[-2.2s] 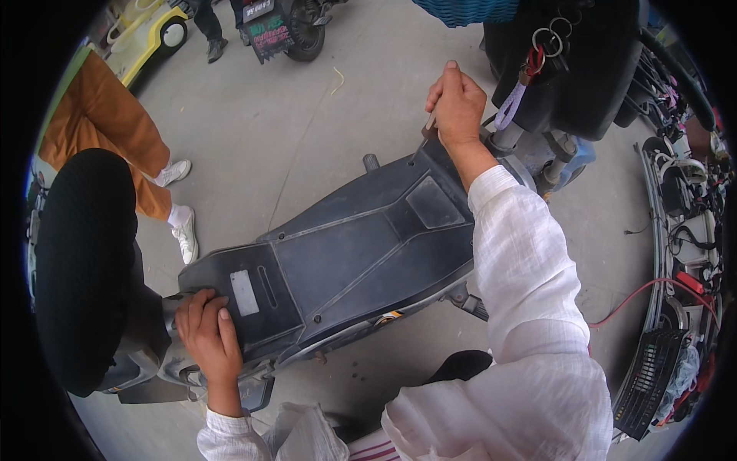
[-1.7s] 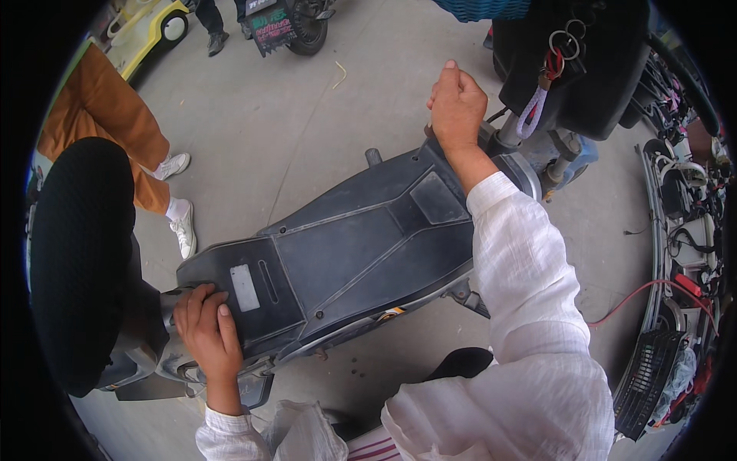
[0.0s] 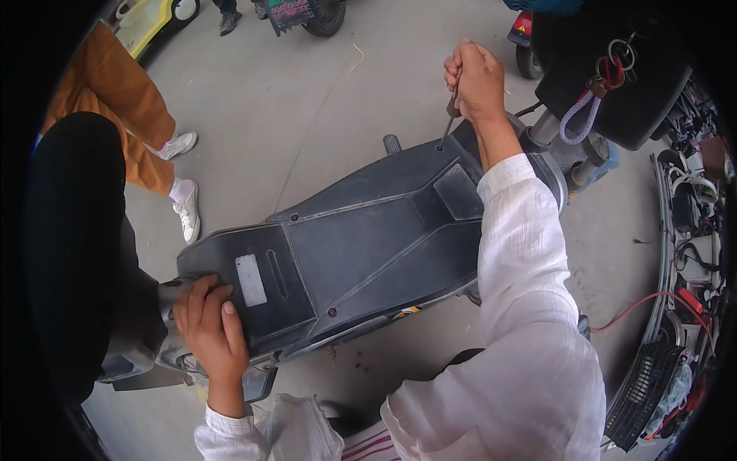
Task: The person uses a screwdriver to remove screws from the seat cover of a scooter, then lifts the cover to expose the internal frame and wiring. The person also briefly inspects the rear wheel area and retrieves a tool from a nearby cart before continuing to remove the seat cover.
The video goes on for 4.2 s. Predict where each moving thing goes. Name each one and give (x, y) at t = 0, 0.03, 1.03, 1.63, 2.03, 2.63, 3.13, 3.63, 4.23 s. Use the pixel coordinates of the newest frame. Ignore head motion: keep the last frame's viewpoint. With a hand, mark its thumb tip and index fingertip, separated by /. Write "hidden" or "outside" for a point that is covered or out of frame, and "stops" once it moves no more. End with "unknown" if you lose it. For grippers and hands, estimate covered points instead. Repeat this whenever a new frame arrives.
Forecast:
brown-handled screwdriver: (454, 106) (454, 101) (442, 101) (446, 105) (444, 103) (450, 104) (447, 100) (444, 101) (433, 108)

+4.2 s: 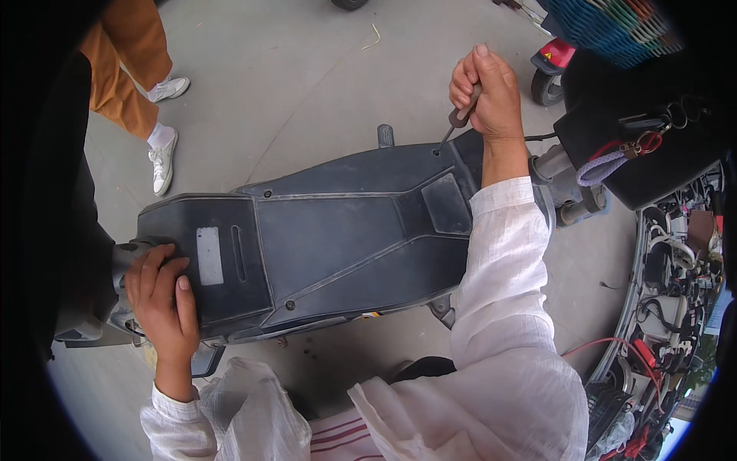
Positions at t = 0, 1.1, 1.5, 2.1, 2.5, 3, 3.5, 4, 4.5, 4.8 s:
brown-handled screwdriver: (459, 116) (517, 142) (514, 335) (428, 339) (428, 339) (428, 339) (428, 339) hidden hidden hidden
left hand: (181, 278)/(178, 264) (181, 272)/(180, 259) (183, 269)/(180, 255) (183, 273)/(180, 257) (176, 272)/(174, 253) (242, 373)/(229, 339) unknown
right hand: (487, 47)/(477, 75) (525, 77)/(519, 88) (538, 302)/(540, 303) (484, 351)/(484, 328) (411, 428)/(413, 416) outside unknown

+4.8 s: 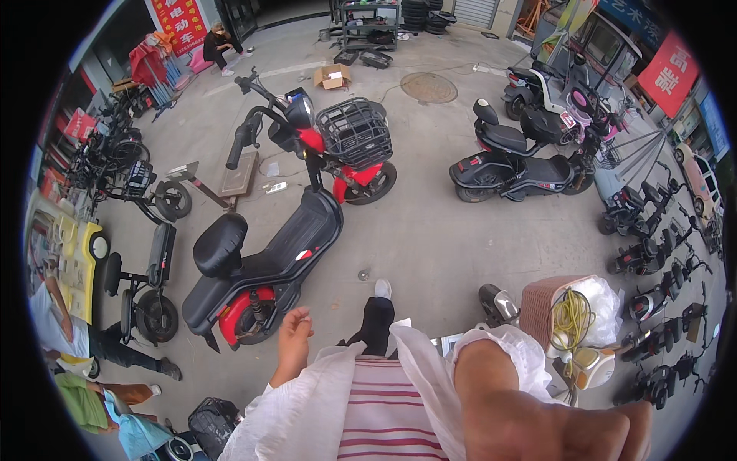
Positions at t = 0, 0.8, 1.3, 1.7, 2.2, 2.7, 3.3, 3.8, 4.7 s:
left hand: (309, 317)/(309, 308) (413, 68)/(412, 69) (394, 34)/(393, 34) (406, 14)/(405, 15) (386, 4)/(381, 9) outside outside outside (383, 1)/(382, 1)
right hand: outside outside (462, 16)/(464, 14) (469, 57)/(471, 59) (413, 2)/(412, 1) (401, 7)/(402, 10) (389, 4)/(390, 6) (372, 6)/(372, 6) outside/(370, 0)

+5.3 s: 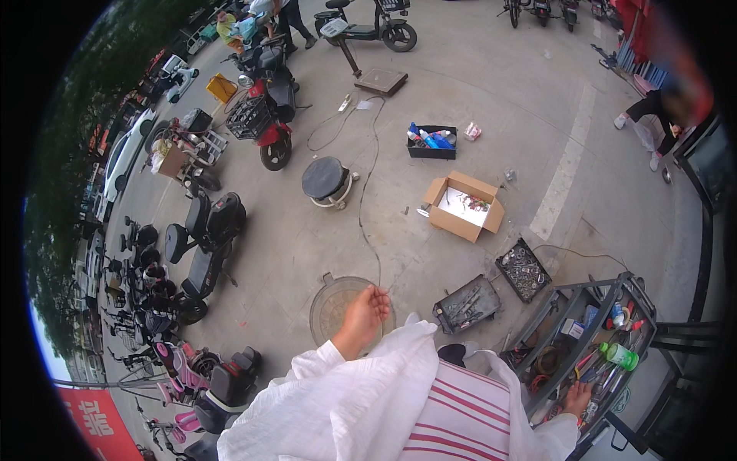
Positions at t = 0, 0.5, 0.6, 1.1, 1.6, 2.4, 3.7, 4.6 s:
left hand: (370, 287)/(384, 293) (332, 289)/(345, 292) (331, 288)/(344, 292) (325, 286)/(337, 288) (356, 309)/(368, 316) (445, 336)/(448, 344) (350, 319)/(362, 325) (377, 311)/(385, 316)
right hand: (590, 383)/(586, 381) (558, 367)/(553, 367) (550, 371)/(545, 371) (518, 355)/(515, 357) (507, 393)/(504, 394) (450, 438)/(445, 438) (522, 381)/(518, 380) (575, 378)/(579, 380)

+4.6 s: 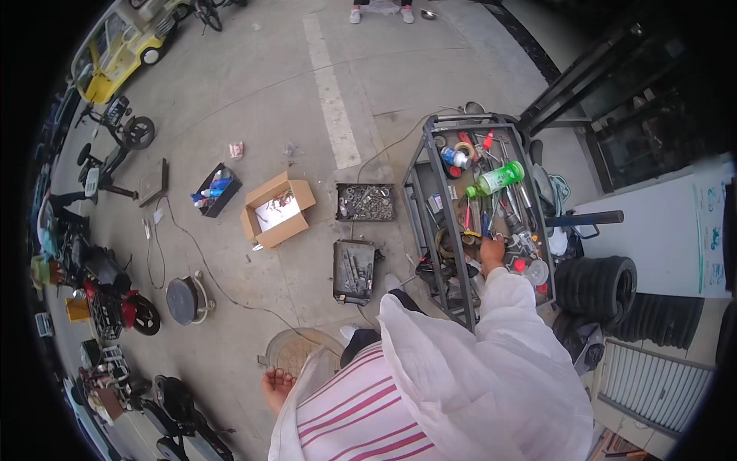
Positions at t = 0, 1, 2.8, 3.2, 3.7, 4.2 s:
silver T-handle socket wrench: hidden (510, 202) (485, 217) (489, 229) (482, 163) hidden
left hand: (262, 372)/(270, 369) (282, 325)/(295, 323) (186, 305)/(192, 303) (205, 197)/(211, 200) (273, 64)/(275, 69) (319, 54)/(317, 56)
right hand: (486, 238)/(494, 234) (502, 220)/(493, 227) (476, 252)/(476, 251) (470, 266)/(479, 266) (403, 121)/(403, 124) (430, 158)/(434, 163)

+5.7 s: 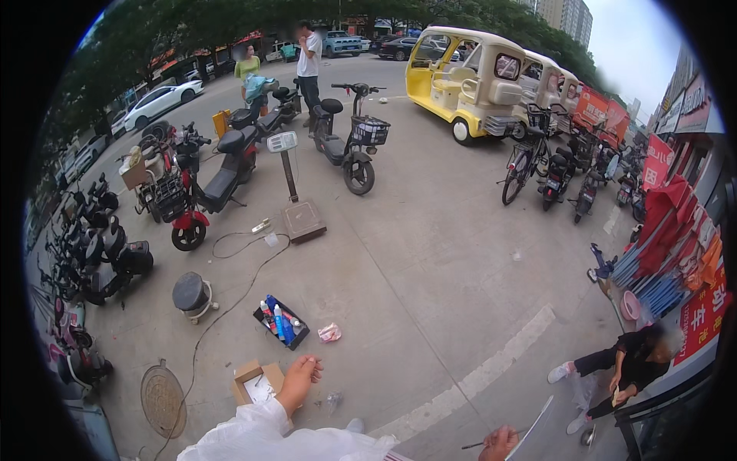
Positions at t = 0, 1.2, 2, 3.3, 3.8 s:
T-handle wrench with dark shaft: (495, 440) (463, 143) (448, 104) (387, 74) (342, 72)
left hand: (311, 358)/(320, 361) (380, 132)/(383, 133) (411, 92)/(413, 93) (368, 73)/(369, 74) (344, 73)/(345, 76)
right hand: (506, 425)/(498, 436) (465, 141)/(463, 141) (450, 102)/(450, 103) (388, 75)/(387, 77) (350, 70)/(347, 70)

